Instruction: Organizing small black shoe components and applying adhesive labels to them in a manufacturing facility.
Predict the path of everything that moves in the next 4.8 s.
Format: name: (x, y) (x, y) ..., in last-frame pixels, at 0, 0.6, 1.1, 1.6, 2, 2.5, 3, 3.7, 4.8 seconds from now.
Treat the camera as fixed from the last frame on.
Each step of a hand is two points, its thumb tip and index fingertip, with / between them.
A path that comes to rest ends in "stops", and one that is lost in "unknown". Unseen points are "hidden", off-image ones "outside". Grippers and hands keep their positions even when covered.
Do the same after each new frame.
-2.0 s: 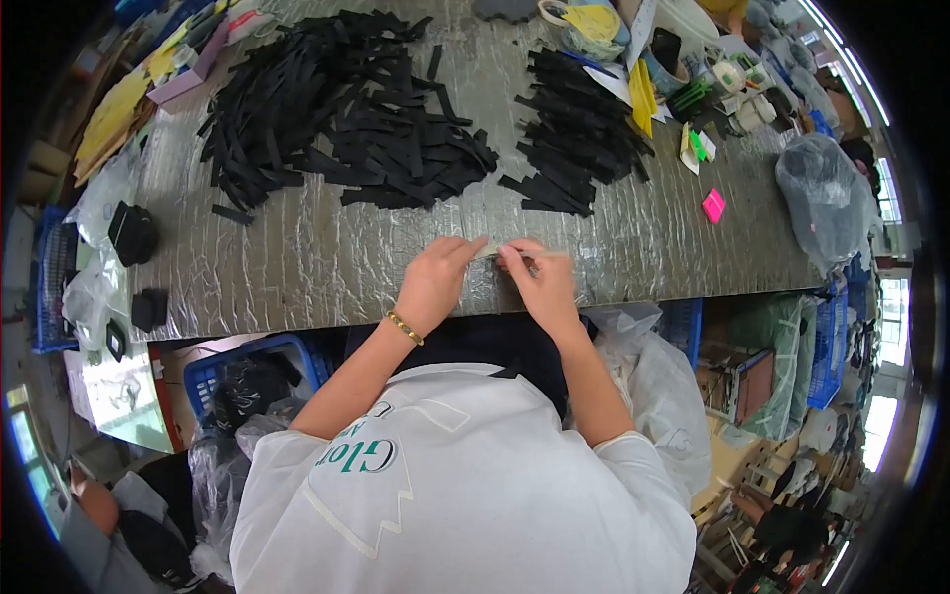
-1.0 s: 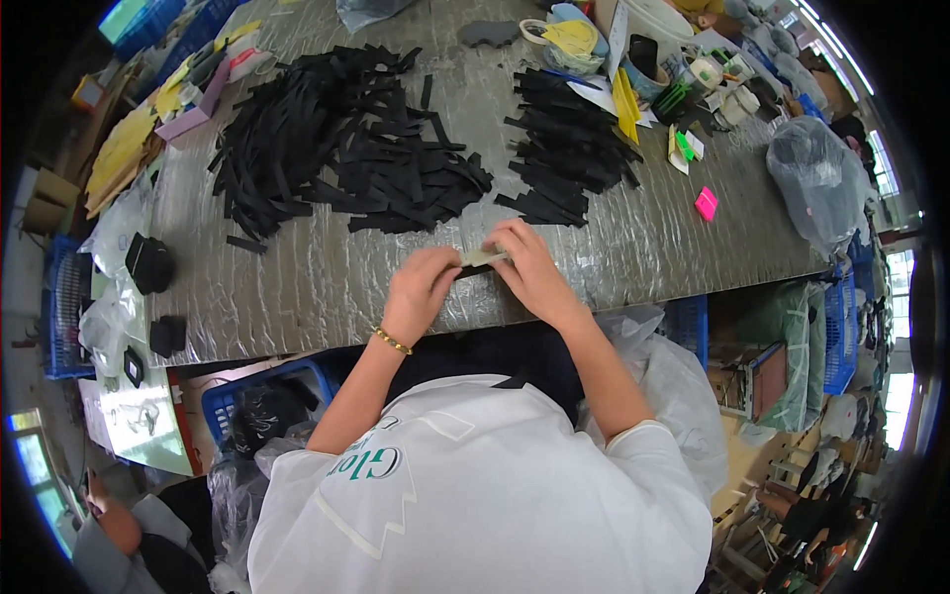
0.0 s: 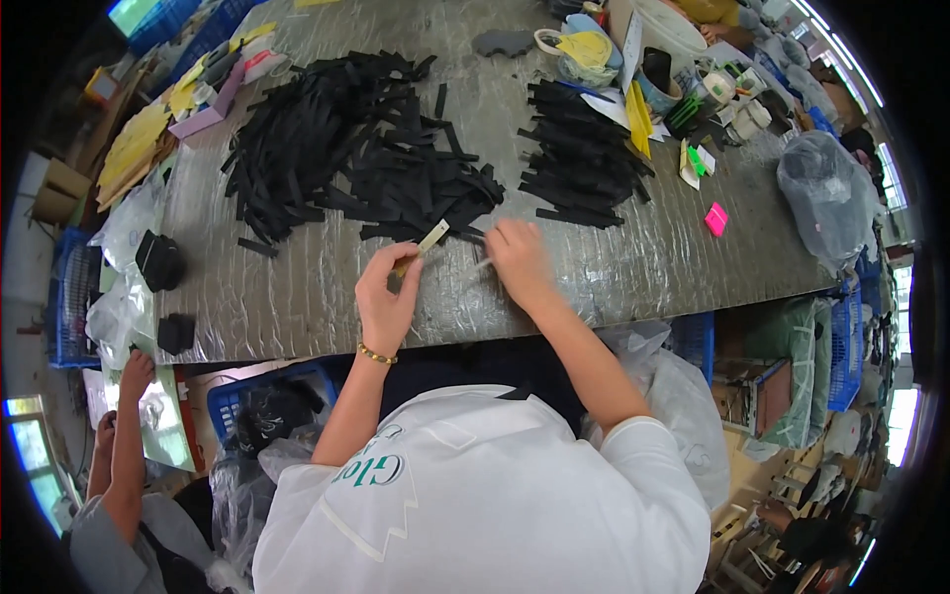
beige flat marking template: (425, 244) (497, 287) (504, 286) (508, 286) (508, 286) (506, 286) (498, 287) (458, 262) (487, 279)
thin white marking pen: (488, 261) (532, 301) (537, 294) (565, 281) (561, 282) (554, 285) (530, 286) (520, 306) (513, 326)
black fabric strip: (473, 238) (513, 285) (511, 288) (517, 287) (517, 287) (512, 292) (503, 289) (490, 287) (560, 225)
left hand: (416, 264)/(413, 251) (482, 303)/(489, 294) (486, 304)/(506, 289) (488, 306)/(510, 290) (487, 306)/(509, 289) (488, 297)/(509, 279) (488, 292)/(505, 257) (449, 277)/(448, 266) (474, 291)/(478, 281)
right hand: (488, 250)/(488, 242) (516, 296)/(526, 288) (523, 295)/(529, 287) (541, 274)/(534, 282) (533, 280)/(532, 282) (523, 286)/(523, 287) (512, 284)/(510, 284) (516, 298)/(516, 276) (517, 305)/(512, 291)

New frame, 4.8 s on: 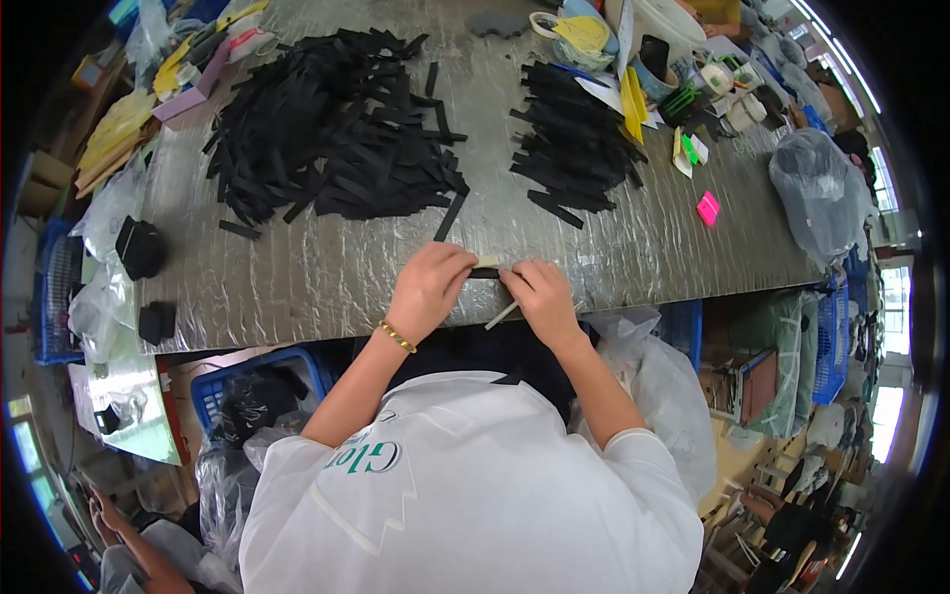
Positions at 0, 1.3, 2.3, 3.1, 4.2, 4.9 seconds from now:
beige flat marking template: (479, 263) (497, 274) (488, 277) (486, 263) (469, 250) (476, 256)
thin white marking pen: (505, 312) (551, 271) (526, 275) (508, 267) (487, 270) (493, 271)
black fabric strip: (484, 273) (510, 276) (496, 279) (485, 277) (553, 215) (553, 215)
black fabric strip: (448, 217) (448, 217) (448, 217) (448, 217) (476, 249) (479, 255)
left hand: (466, 275)/(471, 265) (479, 295)/(498, 280) (481, 283)/(494, 247) (471, 277)/(475, 263) (459, 258)/(465, 249) (461, 260)/(467, 249)
right hand: (509, 290)/(504, 276) (526, 268)/(521, 271) (499, 276)/(496, 276) (507, 272)/(504, 253) (490, 264)/(482, 238) (488, 268)/(489, 254)

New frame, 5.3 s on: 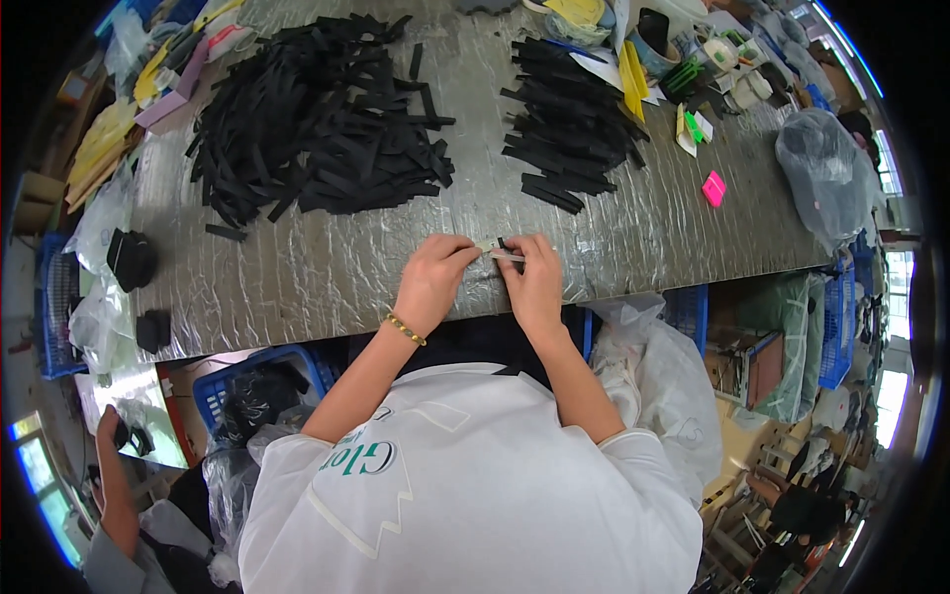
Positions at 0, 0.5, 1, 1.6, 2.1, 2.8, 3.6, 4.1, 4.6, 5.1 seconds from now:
beige flat marking template: (481, 247) (488, 247) (490, 247) (490, 246) (476, 248) (433, 226) (379, 196) (338, 190) (461, 250) (467, 258)
thin white marking pen: (511, 257) (568, 233) (540, 240) (537, 246) (514, 240) (495, 266) (464, 184) (442, 152) (476, 302) (499, 263)
black fabric strip: (494, 244) (494, 248) (497, 249) (496, 252) (481, 250) (463, 250) (537, 202) stops
black fabric strip: hidden hidden hidden hidden hidden hidden hidden (414, 197) (463, 259) (486, 257)
left hand: (463, 268)/(477, 253) (468, 266)/(486, 252) (472, 264)/(488, 252) (470, 259)/(489, 242) (465, 256)/(481, 212) (426, 244)/(425, 231) (376, 224)/(368, 208) (343, 218)/(332, 201) (445, 264)/(451, 251) (453, 275)/(460, 266)
right hand: (498, 260)/(509, 248) (550, 222)/(543, 228) (509, 242)/(510, 243) (508, 247)/(508, 247) (485, 244)/(485, 241) (491, 257)/(489, 239) (441, 196)/(449, 196) (417, 193)/(418, 195) (486, 279)/(482, 268) (487, 264)/(500, 254)

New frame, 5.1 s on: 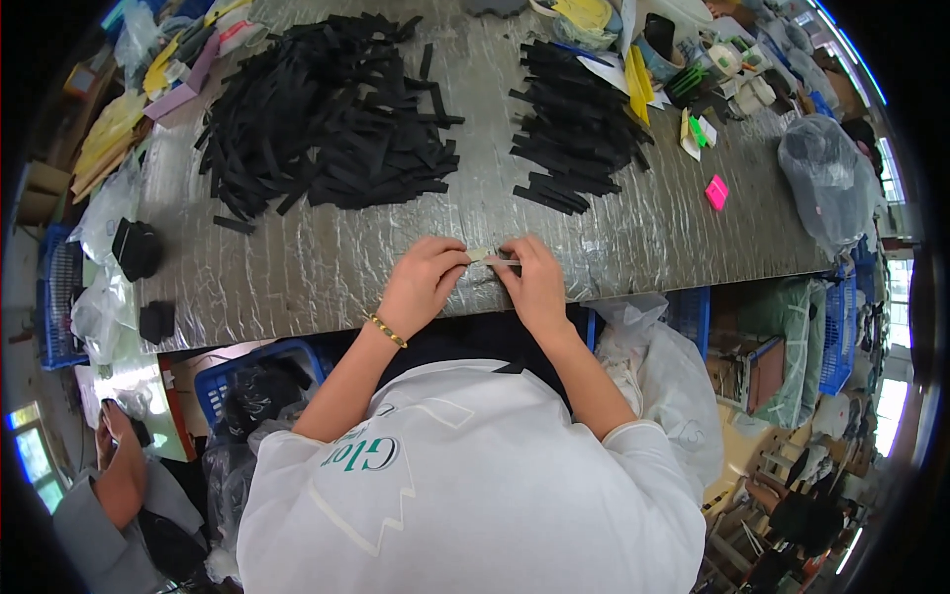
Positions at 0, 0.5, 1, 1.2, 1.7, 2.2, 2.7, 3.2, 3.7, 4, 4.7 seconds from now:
beige flat marking template: (473, 255) (476, 256) (478, 256) (477, 255) (478, 255) (478, 256) (468, 259) (473, 258) (410, 226) (394, 215) (465, 255)
thin white marking pen: (505, 261) (506, 268) (539, 242) (541, 241) (532, 247) (531, 250) (508, 249) (492, 259) (500, 284) (478, 207) (507, 254)
black fabric strip: (491, 255) (487, 258) (489, 255) (489, 254) (491, 256) (488, 257) (475, 261) (483, 254) (475, 246) (478, 196) (531, 202)
left hand: (458, 272)/(466, 263) (460, 276)/(475, 263) (459, 279)/(476, 263) (459, 279)/(477, 263) (461, 278)/(483, 259) (465, 279)/(482, 258) (459, 265)/(470, 230) (456, 270)/(465, 248) (399, 246)/(396, 235) (387, 239)/(383, 226) (452, 268)/(455, 257)
right hand: (493, 262)/(506, 252) (493, 264)/(503, 261) (517, 235)/(512, 244) (509, 241)/(508, 245) (503, 249)/(504, 249) (503, 251)/(505, 251) (477, 255)/(477, 253) (493, 264)/(488, 247) (498, 270)/(497, 249) (466, 213)/(470, 195) (494, 271)/(497, 258)

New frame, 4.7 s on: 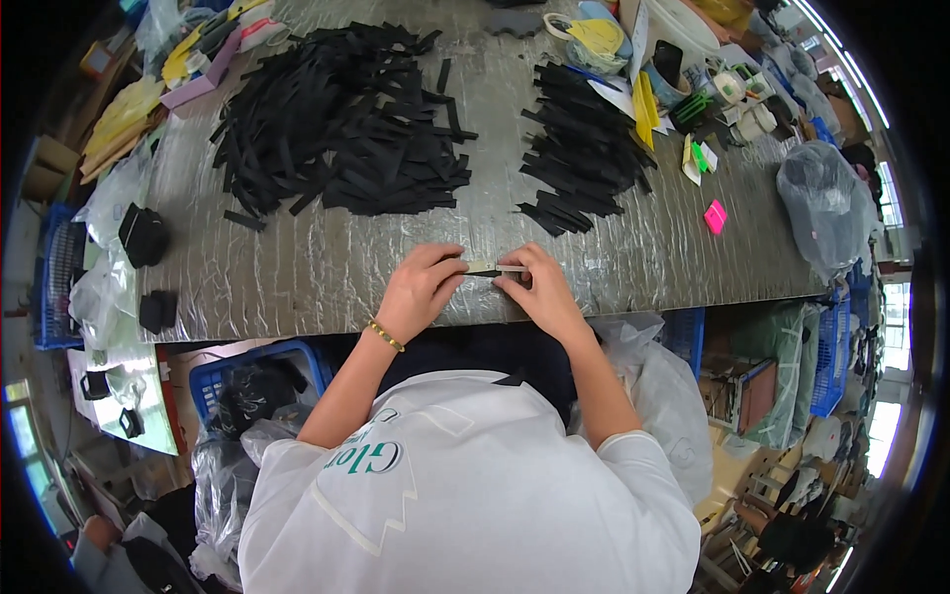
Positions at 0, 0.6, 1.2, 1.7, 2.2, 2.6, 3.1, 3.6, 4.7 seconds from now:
beige flat marking template: (472, 267) (485, 269) (486, 269) (486, 268) (478, 269) (481, 268) (463, 249) (394, 230) (471, 268)
thin white marking pen: (512, 269) (512, 286) (541, 269) (538, 267) (521, 268) (506, 270) (497, 268) (480, 224) (506, 280)
black fabric strip: (484, 273) (497, 271) (498, 271) (497, 272) (487, 273) (486, 266) (464, 271) (489, 213) (539, 215)
left hand: (459, 280)/(462, 269) (465, 286)/(477, 274) (467, 289)/(489, 274) (467, 287)/(488, 274) (470, 277)/(484, 248) (469, 277)/(483, 250) (444, 263)/(446, 252) (388, 248)/(385, 238) (455, 277)/(460, 267)
right hand: (499, 284)/(503, 273) (500, 280)/(507, 274) (515, 265)/(512, 269) (510, 266)/(511, 266) (486, 271)/(487, 270) (495, 270)/(494, 264) (491, 267)/(491, 248) (477, 222)/(481, 206) (490, 280)/(500, 272)

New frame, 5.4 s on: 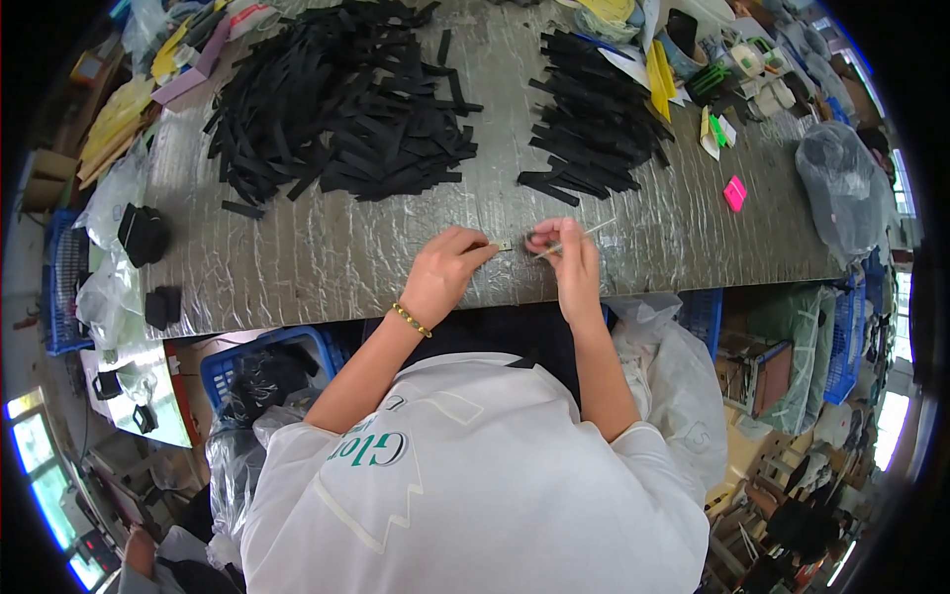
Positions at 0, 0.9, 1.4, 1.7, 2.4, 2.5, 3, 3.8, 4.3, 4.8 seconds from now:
beige flat marking template: (494, 247) (493, 247) (495, 245) (485, 247) (484, 240) (477, 233) (387, 200) (487, 243) stops
thin white marking pen: (573, 238) (547, 242) (548, 248) (529, 245) (506, 239) (512, 229) (524, 188) (521, 246) (528, 250) (549, 242)
black fabric strip: (502, 247) (504, 249) (503, 249) (493, 250) (489, 247) (480, 245) (537, 175) hidden hidden hidden
left hand: (475, 266)/(491, 249) (478, 264)/(494, 251) (474, 259)/(495, 243) (473, 255)/(494, 217) (469, 250)/(479, 229) (456, 241)/(460, 230) (378, 219)/(372, 210) (469, 257)/(475, 248) (471, 261)/(484, 248) (471, 265)/(494, 249)
right hand: (561, 223)/(534, 232) (517, 243)/(516, 243) (515, 249)/(514, 248) (495, 247)/(492, 245) (509, 246)/(508, 231) (504, 240)/(503, 222) (519, 193)/(521, 180) (507, 249)/(516, 242) (520, 247)/(521, 245) (518, 241)/(516, 243)

